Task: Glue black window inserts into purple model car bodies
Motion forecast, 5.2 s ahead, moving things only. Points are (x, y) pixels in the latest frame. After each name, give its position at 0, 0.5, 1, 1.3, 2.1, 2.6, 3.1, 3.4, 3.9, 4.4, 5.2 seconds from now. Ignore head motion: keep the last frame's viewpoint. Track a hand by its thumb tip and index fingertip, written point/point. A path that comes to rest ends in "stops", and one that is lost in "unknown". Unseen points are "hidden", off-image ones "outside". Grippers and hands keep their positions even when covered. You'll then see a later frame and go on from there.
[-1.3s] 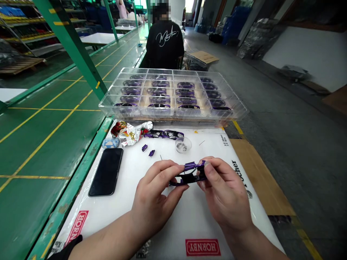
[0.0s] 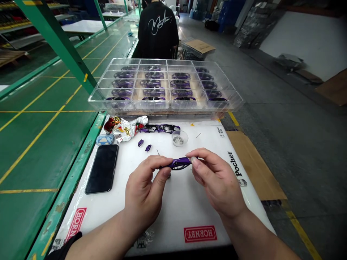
purple model car body: (178, 164) (175, 165) (173, 166) (173, 169) (176, 159) (182, 158) (182, 160) (183, 166) (185, 169) (187, 171) (187, 171)
left hand: (167, 169)/(171, 161) (163, 167)/(167, 159) (163, 166)/(166, 157) (160, 170)/(167, 161) (168, 174)/(171, 167) (174, 176)/(182, 180) (173, 166)/(167, 164) (178, 168)/(174, 162) (183, 173)/(180, 167) (184, 176)/(181, 171) (188, 177)/(181, 171)
right hand: (192, 159)/(186, 157) (188, 162)/(180, 159) (187, 165)/(179, 160) (186, 173)/(179, 166) (195, 157)/(187, 147) (194, 154)/(191, 145) (198, 149)/(198, 153) (196, 149)/(196, 151) (197, 150)/(199, 151) stops

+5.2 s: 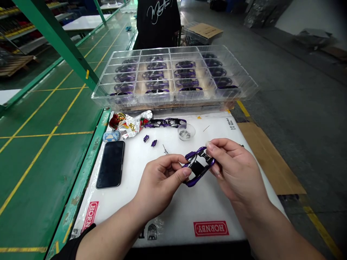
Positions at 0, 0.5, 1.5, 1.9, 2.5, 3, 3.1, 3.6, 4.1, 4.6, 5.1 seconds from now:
purple model car body: (196, 166) (196, 164) (190, 156) (191, 159) (192, 159) (196, 156) (196, 156) (197, 158) (189, 158) (188, 159) (188, 160)
left hand: (197, 172)/(189, 166) (193, 167)/(184, 161) (184, 160)/(178, 158) (189, 168)/(180, 168) (189, 169)/(181, 170) (185, 163)/(180, 162) (185, 164)/(180, 162) (185, 166)/(179, 165) (185, 162)/(178, 147) (185, 171)/(184, 152) (184, 170)/(182, 155)
right hand: (205, 143)/(208, 145) (206, 142)/(208, 144) (202, 145)/(203, 149) (202, 147)/(204, 147) (202, 148)/(200, 145) (208, 148)/(208, 147) (208, 148)/(209, 148) (209, 149)/(210, 148) (205, 147)/(200, 142) stops

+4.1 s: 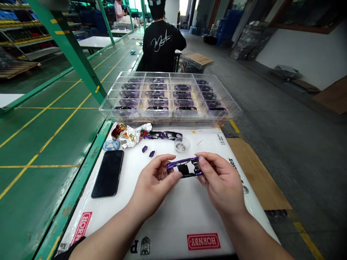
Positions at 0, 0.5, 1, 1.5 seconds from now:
left hand: (181, 172)/(175, 158) (181, 181)/(180, 163) (180, 180)/(179, 165) (180, 182)/(180, 169)

